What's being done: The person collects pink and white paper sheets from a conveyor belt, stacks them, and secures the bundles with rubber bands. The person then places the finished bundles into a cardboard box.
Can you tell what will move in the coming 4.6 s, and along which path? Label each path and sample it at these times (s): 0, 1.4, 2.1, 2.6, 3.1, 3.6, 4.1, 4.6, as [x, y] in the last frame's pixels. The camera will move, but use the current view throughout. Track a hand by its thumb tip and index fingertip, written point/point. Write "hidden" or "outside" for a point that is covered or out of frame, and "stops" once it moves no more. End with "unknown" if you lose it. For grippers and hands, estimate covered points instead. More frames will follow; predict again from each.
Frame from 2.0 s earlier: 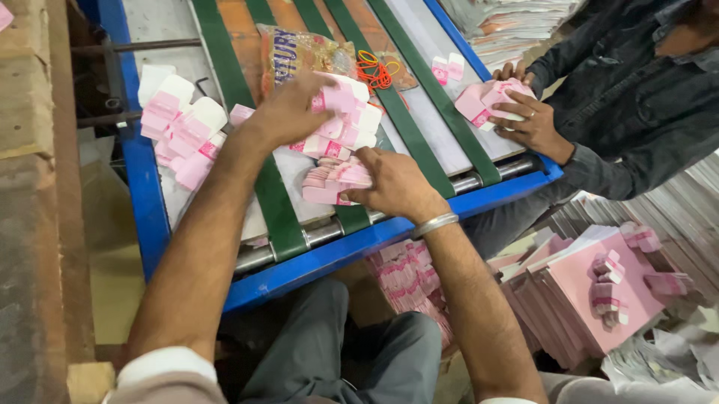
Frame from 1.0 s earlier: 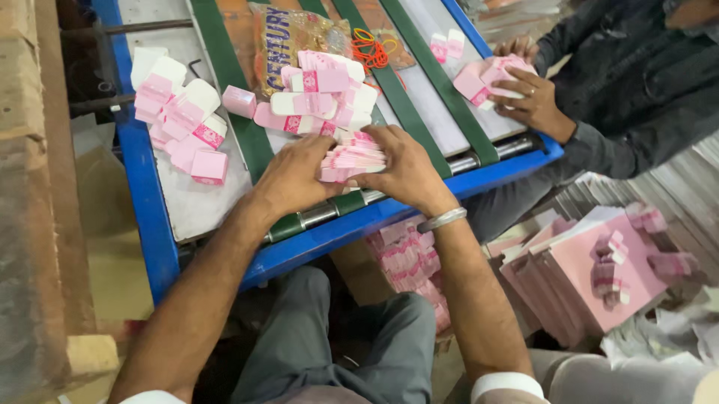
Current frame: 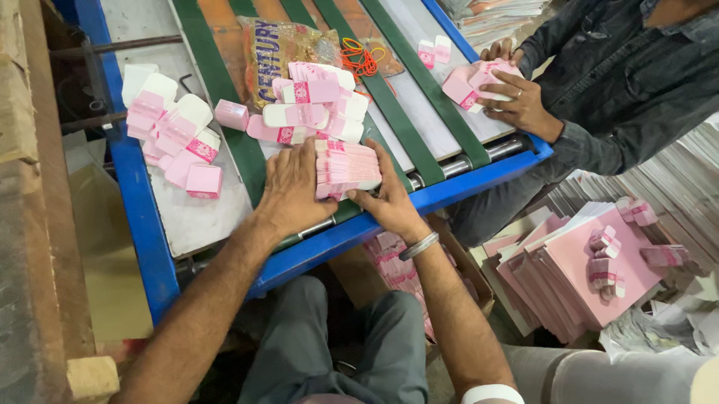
stack of pink and white flat cartons: [346, 168] [338, 167] [348, 175] [356, 171] [357, 168] [356, 167] [341, 157] [358, 189]
left hand: [333, 204]/[308, 134] [336, 199]/[325, 136] [335, 192]/[337, 153] [337, 200]/[339, 156] [345, 205]/[336, 143] [352, 208]/[340, 149] [352, 181]/[324, 135] [365, 213]/[352, 167]
right hand: [348, 195]/[368, 139] [337, 197]/[336, 138] [360, 192]/[351, 136] [347, 197]/[356, 152] [351, 192]/[357, 149] [352, 191]/[359, 145] [358, 194]/[386, 136] [351, 220]/[377, 175]

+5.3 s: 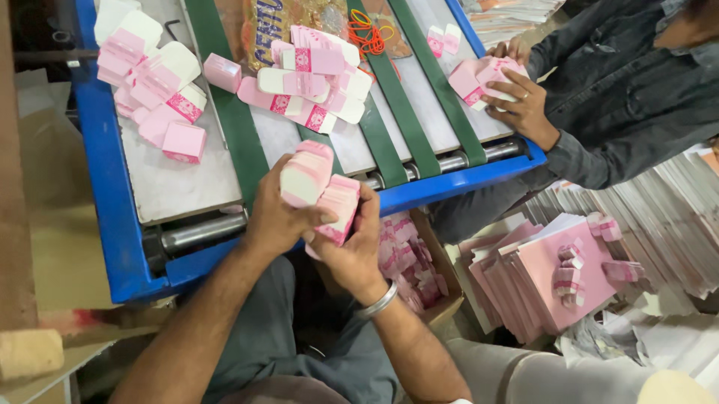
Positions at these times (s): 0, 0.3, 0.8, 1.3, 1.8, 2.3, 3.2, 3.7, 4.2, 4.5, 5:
stack of pink and white flat cartons: [320, 193] [294, 204] [234, 242] [243, 241] [246, 246] [260, 267] [353, 352] [347, 355] [335, 320] [344, 319] [358, 275]
yellow rubber band: [388, 33] [388, 33] [388, 33] [388, 33] [382, 34] [412, 132] [391, 309] [393, 329] [378, 311] [367, 334] [365, 309]
left hand: [339, 218]/[317, 162] [308, 229]/[285, 171] [242, 241]/[217, 200] [248, 238]/[219, 201] [249, 236]/[218, 200] [291, 265]/[269, 211] [334, 361]/[361, 299] [328, 358]/[352, 297] [332, 318]/[337, 282] [358, 321]/[351, 288] [372, 276]/[355, 250]
right hand: [302, 230]/[346, 183] [280, 257]/[335, 175] [408, 76]/[411, 67] [394, 38]/[395, 36] [391, 26]/[393, 25] [429, 124]/[433, 127] [413, 311]/[410, 305] [393, 344]/[399, 341] [393, 328]/[395, 336] [374, 381]/[372, 364] [338, 377]/[346, 334]

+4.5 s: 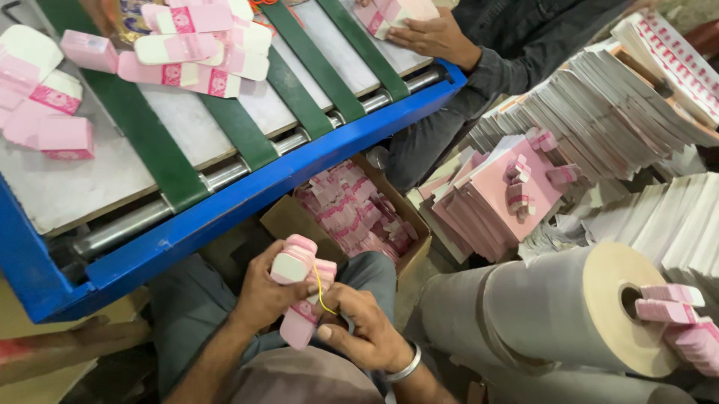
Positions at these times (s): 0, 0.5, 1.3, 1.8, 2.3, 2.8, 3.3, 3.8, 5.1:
stack of pink and white flat cartons: [302, 286] [304, 240] [283, 279] [309, 309] [305, 320] [316, 312] [315, 339] [319, 328] [303, 242]
yellow rubber band: [321, 292] [317, 272] [342, 297] [330, 291] [338, 307] [352, 315] [339, 333] [328, 351] [347, 270]
left hand: [316, 284]/[304, 255] [317, 237]/[297, 218] [256, 252]/[289, 244] [288, 309]/[324, 278] [308, 333]/[323, 291] [331, 305]/[323, 282] [326, 320]/[319, 303] [332, 319]/[318, 302] [287, 223]/[291, 207]
right hand: [330, 330]/[327, 316] [298, 337]/[298, 295] [401, 291]/[392, 299] [378, 271]/[360, 270] [384, 324]/[376, 324] [376, 328]/[334, 304] [370, 359]/[333, 340] outside/[312, 362] [322, 312]/[329, 281]

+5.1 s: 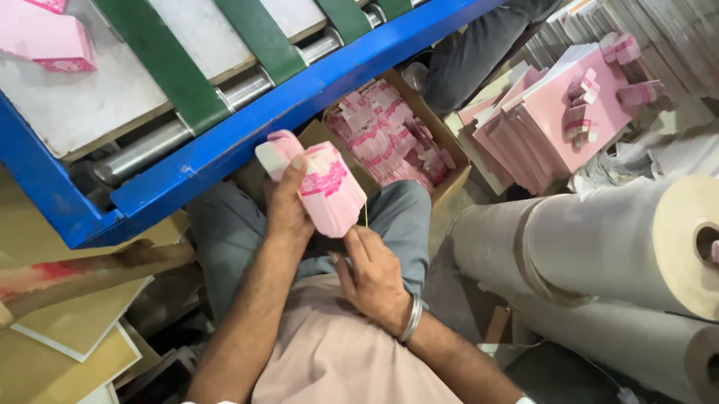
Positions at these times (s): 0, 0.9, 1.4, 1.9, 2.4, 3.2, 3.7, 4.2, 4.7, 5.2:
stack of pink and white flat cartons: [318, 184] [322, 199] [335, 209] [332, 208] [118, 21] [179, 59] [186, 50] [171, 50] [175, 49] [180, 52]
yellow rubber band: [365, 214] [345, 211] [335, 209] [334, 203] [129, 44] [152, 80] [161, 67] hidden hidden hidden
left hand: [299, 162]/[304, 146] [297, 175]/[309, 168] [323, 184]/[325, 184] [324, 200]/[317, 168] [129, 147]/outside [184, 123]/[96, 44] [202, 127]/[115, 25] [200, 107]/[119, 19] [196, 98]/[135, 30] [192, 74]/[162, 48]
right hand: [338, 257]/[346, 226] [375, 226]/[373, 209] [342, 211]/[344, 187] [333, 226]/[349, 171] [178, 63]/outside [221, 85]/outside [212, 54]/outside [174, 83]/outside [156, 66]/[156, 14] [164, 66]/[163, 14]

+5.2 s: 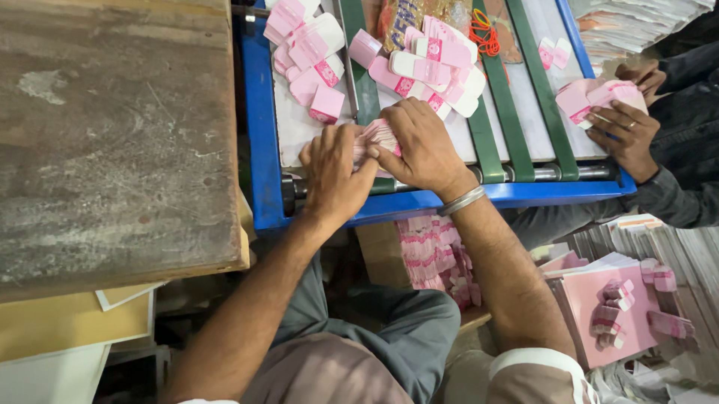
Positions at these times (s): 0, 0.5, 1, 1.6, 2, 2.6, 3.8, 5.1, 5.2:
stack of pink and white flat cartons: [376, 143] [383, 149] [392, 148] [409, 175] [403, 217] [408, 230] [457, 249] [411, 321] [409, 333]
yellow rubber band: hidden [379, 151] [393, 148] [410, 177] [406, 219] [418, 226] [464, 252] hidden hidden
left hand: [371, 156]/[361, 132] [379, 166]/[374, 124] [379, 172]/[358, 106] [390, 205]/[394, 163] [385, 248]/[349, 171] [409, 245]/[389, 179] [465, 281]/[461, 217] [380, 342]/[428, 264] [378, 356]/[427, 281]
right hand: [367, 151]/[383, 119] [383, 152]/[397, 122] [390, 178]/[412, 114] [394, 210]/[430, 154] [393, 259]/[433, 198] [433, 247]/[435, 198] [476, 276]/[465, 231] [409, 356]/[449, 291] [410, 367]/[440, 313]

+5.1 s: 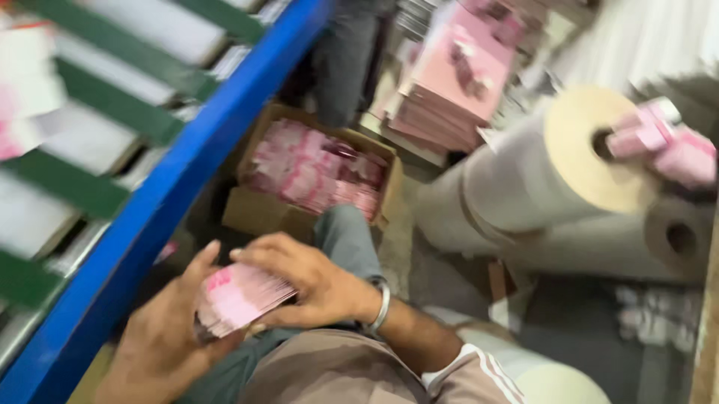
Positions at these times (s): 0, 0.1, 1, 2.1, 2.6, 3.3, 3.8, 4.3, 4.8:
stack of pink and white flat cartons: [242, 299] [282, 298] [350, 277] [289, 243] [354, 276] [381, 255] [570, 166] [616, 156] [617, 139]
yellow rubber band: hidden hidden hidden [287, 247] [348, 282] [366, 263] hidden hidden hidden
left hand: [242, 336]/[211, 240] [270, 339]/[253, 245] [334, 273]/[333, 248] [261, 253]/[268, 241] [329, 257]/[330, 252] [361, 254]/[345, 223] [311, 283]/[307, 263] [291, 294]/[290, 279] [285, 287]/[280, 270]
right hand: [267, 326]/[247, 246] [290, 327]/[275, 263] [342, 285]/[340, 264] [352, 262]/[340, 255] [359, 271]/[345, 262] [377, 264]/[372, 245] [591, 169]/[593, 163] [633, 174]/[618, 170] [505, 218]/[507, 210]

